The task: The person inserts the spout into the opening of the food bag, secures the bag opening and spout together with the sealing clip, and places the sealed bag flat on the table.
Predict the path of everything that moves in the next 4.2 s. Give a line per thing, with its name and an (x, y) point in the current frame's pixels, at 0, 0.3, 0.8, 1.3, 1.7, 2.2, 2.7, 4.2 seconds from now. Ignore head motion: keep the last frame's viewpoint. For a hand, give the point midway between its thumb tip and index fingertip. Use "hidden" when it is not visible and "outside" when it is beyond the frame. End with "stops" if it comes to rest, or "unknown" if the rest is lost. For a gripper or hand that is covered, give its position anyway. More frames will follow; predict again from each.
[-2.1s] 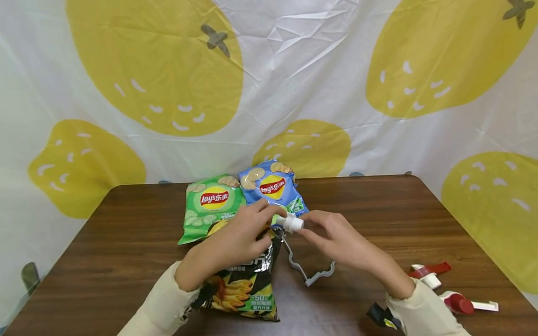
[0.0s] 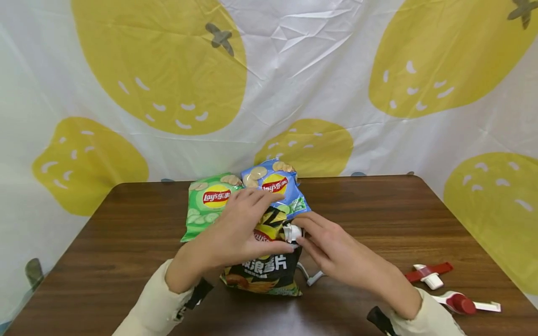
black Lay's chip bag: (265, 258) (267, 257) (269, 252) (270, 252) (271, 252) (269, 247) stops
white capped spout: (293, 232) (295, 225) (299, 223) (298, 223) (293, 218) (285, 211) stops
gray sealing clip: (310, 279) (310, 279) (310, 279) (310, 279) (310, 279) (310, 279) (317, 269) (334, 236)
left hand: (292, 221) (287, 228) (291, 222) (294, 222) (290, 216) (289, 212) stops
right hand: (293, 229) (297, 223) (299, 216) (297, 218) (306, 214) (334, 258) (330, 262) (339, 244)

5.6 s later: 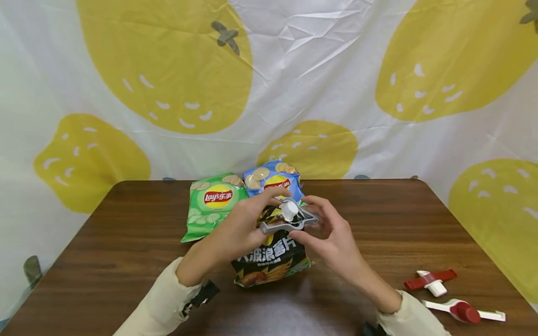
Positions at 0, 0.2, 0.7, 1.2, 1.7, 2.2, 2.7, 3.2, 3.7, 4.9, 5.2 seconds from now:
black Lay's chip bag: (272, 252) (272, 253) (272, 255) (272, 254) (267, 258) (269, 263) (271, 261) (275, 254) (271, 254) (283, 260) (280, 262)
white capped spout: (289, 210) (293, 212) (295, 220) (293, 214) (292, 223) (294, 221) (296, 225) (300, 214) (303, 219) (314, 228) (313, 233)
left hand: (287, 207) (292, 210) (297, 212) (295, 214) (297, 221) (297, 219) (299, 220) (288, 208) (287, 215) (296, 223) (294, 229)

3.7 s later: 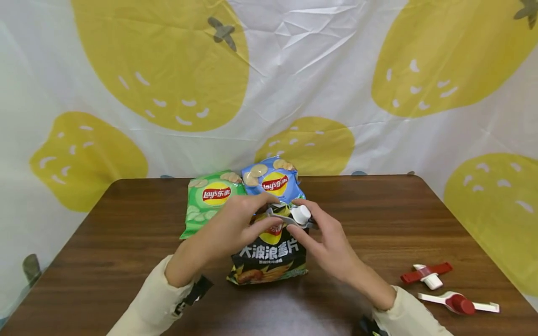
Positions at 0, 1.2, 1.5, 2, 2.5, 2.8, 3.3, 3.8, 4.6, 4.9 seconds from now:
black Lay's chip bag: (269, 249) (284, 255) (280, 257) (281, 257) (290, 245) (295, 242) (301, 244) (321, 241) (362, 188) (360, 191)
white capped spout: (301, 215) (314, 223) (312, 227) (312, 229) (324, 217) (329, 213) (337, 215) (359, 211) (392, 157) (377, 159)
gray sealing clip: (291, 221) (297, 218) (293, 222) (292, 222) (309, 213) (314, 208) (329, 219) (350, 215) (387, 162) (374, 164)
left hand: (285, 211) (294, 219) (292, 224) (290, 223) (280, 205) (277, 226) (288, 241) (308, 238) (340, 202) (335, 211)
right hand: (294, 213) (297, 219) (295, 221) (293, 223) (306, 213) (311, 208) (347, 222) (333, 251) (368, 199) (367, 192)

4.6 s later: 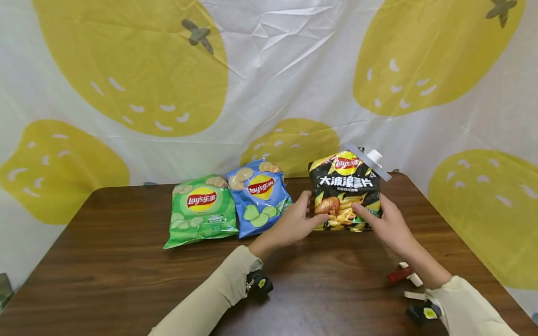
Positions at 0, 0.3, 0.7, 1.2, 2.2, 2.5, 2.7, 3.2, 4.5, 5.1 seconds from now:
white capped spout: (373, 158) (360, 160) (354, 165) (349, 165) stops
gray sealing clip: (369, 162) (357, 164) (351, 169) (347, 169) stops
blue Lay's chip bag: (261, 195) (261, 195) (261, 195) (259, 193) (272, 200) (269, 199) (258, 197) (255, 213) (254, 247) (260, 264)
left hand: (325, 203) (321, 213) (299, 220) (282, 233) (282, 247) (287, 232) (280, 209) (251, 173) (260, 193) (266, 201)
right hand: (353, 199) (352, 191) (357, 186) (312, 184) (287, 210) (287, 211) (284, 211) (275, 211) (296, 255) (383, 250)

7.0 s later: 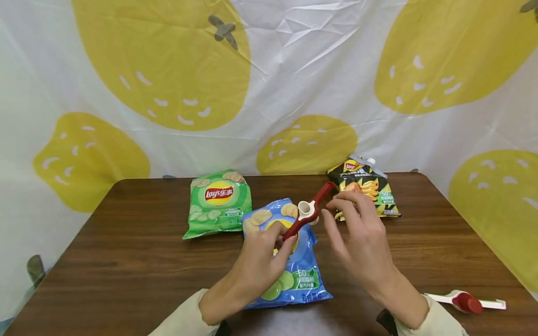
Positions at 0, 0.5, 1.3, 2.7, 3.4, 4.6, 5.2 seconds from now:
red sealing clip: (308, 213) (305, 212) (303, 253) (303, 228) (311, 221) (286, 244) (288, 294)
white capped spout: (308, 211) (303, 214) (304, 245) (300, 232) (309, 231) (303, 253) (298, 295)
left hand: (298, 238) (307, 244) (288, 232) (285, 228) (292, 231) (291, 229) (282, 286)
right hand: (317, 211) (305, 214) (309, 239) (325, 219) (321, 216) (296, 256) (295, 294)

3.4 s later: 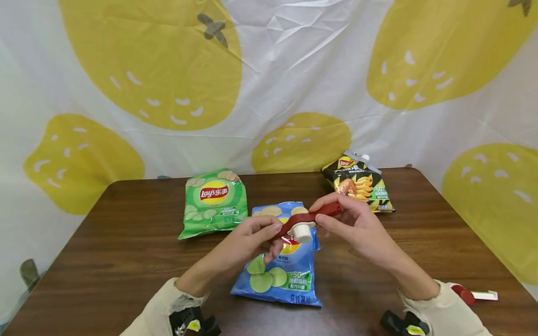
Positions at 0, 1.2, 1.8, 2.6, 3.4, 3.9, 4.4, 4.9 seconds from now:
blue Lay's chip bag: (279, 256) (279, 256) (279, 256) (279, 256) (279, 256) (279, 256) (285, 222) (285, 226)
red sealing clip: (303, 218) (279, 242) (283, 291) (287, 280) (293, 282) stops
white capped spout: (301, 229) (295, 250) (293, 291) (299, 276) (297, 261) (309, 234) (318, 206) (316, 227)
left hand: (286, 229) (284, 227) (277, 284) (281, 268) (275, 265) (276, 253) (276, 190) (273, 184)
right hand: (315, 213) (290, 253) (290, 291) (299, 276) (298, 261) (309, 230) (320, 201) (316, 214)

